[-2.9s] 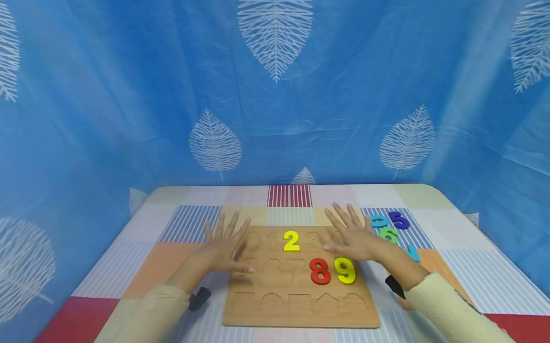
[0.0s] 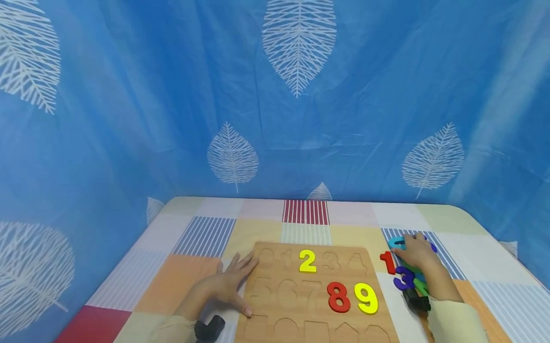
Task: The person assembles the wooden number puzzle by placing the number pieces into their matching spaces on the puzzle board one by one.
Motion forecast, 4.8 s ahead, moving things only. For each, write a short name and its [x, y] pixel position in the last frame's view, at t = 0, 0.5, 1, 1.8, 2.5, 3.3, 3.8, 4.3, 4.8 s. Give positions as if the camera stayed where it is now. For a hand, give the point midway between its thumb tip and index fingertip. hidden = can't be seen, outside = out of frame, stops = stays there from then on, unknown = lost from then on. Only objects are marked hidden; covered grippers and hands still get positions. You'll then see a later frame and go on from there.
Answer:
light blue number 0 piece: [397, 243] [380, 233] [341, 212] [271, 248] [263, 261] [264, 257] stops
right hand: [402, 244] [383, 233] [343, 212] [271, 249] [262, 262] [264, 259] [265, 258] [307, 238] [352, 234]

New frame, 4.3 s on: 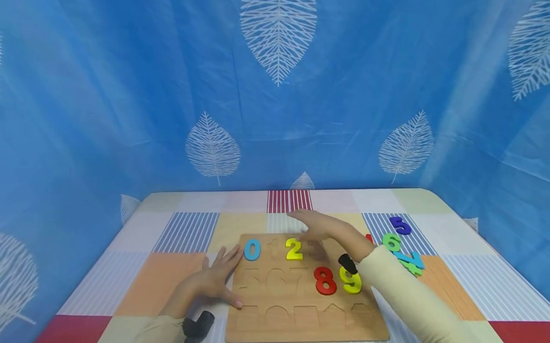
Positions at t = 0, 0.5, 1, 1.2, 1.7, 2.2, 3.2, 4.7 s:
red number 1 piece: [369, 238] [369, 238] [369, 238] [369, 238] [370, 240] [368, 240] [368, 240] [324, 232]
right hand: [293, 228] [336, 222] [359, 231] [363, 238] [367, 245] [366, 247] [366, 246] [323, 235]

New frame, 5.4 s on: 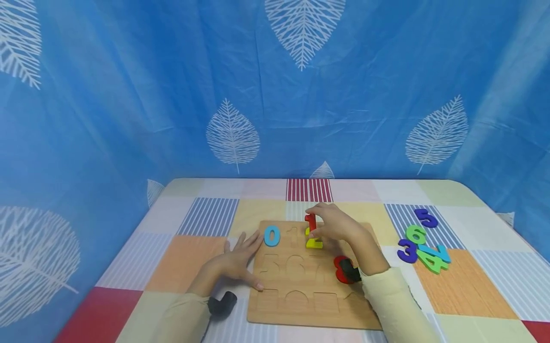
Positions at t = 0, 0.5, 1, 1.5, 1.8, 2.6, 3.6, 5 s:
red number 1 piece: [311, 223] [291, 226] [292, 231] stops
right hand: [310, 225] [290, 229] [289, 235] [290, 240] [291, 241] [298, 242] [336, 241] [404, 250]

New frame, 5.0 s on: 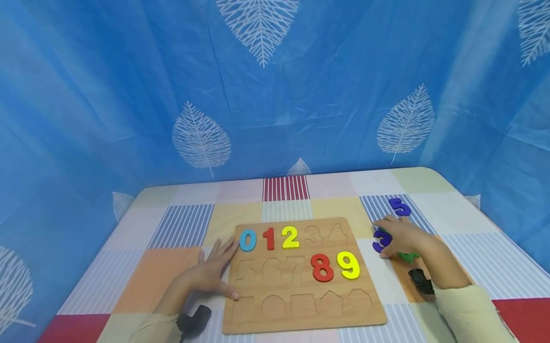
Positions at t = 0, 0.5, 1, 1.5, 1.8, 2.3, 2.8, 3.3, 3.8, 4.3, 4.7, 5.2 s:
purple number 3 piece: [382, 240] [378, 241] [364, 237] [327, 234] [313, 234] stops
green number 4 piece: [408, 255] [408, 255] [408, 255] [408, 255] [408, 255] [408, 255] [408, 255] [408, 255] [408, 255] [408, 255] [396, 249] [382, 242]
right hand: [379, 243] [376, 246] [363, 241] [327, 236] [313, 236] [310, 237] [315, 237] [321, 241] [349, 248] [395, 246] [391, 246] [383, 243]

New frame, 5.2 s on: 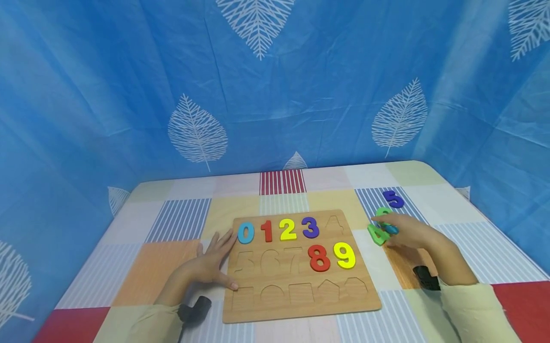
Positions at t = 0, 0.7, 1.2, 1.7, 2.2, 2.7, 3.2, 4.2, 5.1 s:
green number 4 piece: [378, 233] [371, 234] [371, 235] [358, 225] [335, 222] stops
right hand: [379, 234] [369, 236] [368, 238] [355, 228] [333, 224] [333, 226] [333, 227] [355, 216] [389, 197]

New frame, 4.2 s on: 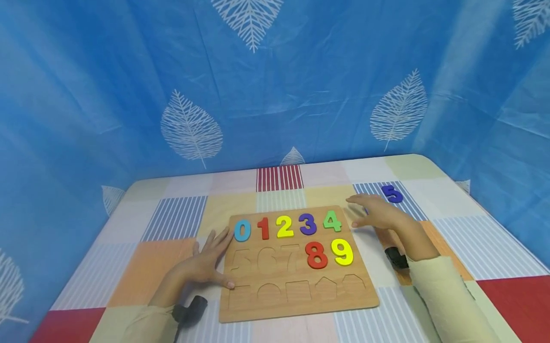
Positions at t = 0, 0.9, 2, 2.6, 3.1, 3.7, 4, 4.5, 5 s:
purple number 5 piece: [392, 193] [391, 193] [368, 199] [283, 231] [243, 257] [239, 263] stops
right hand: [352, 212] [388, 192] [365, 201] [280, 233] [239, 257] [235, 266] [232, 269] [253, 261] [296, 241]

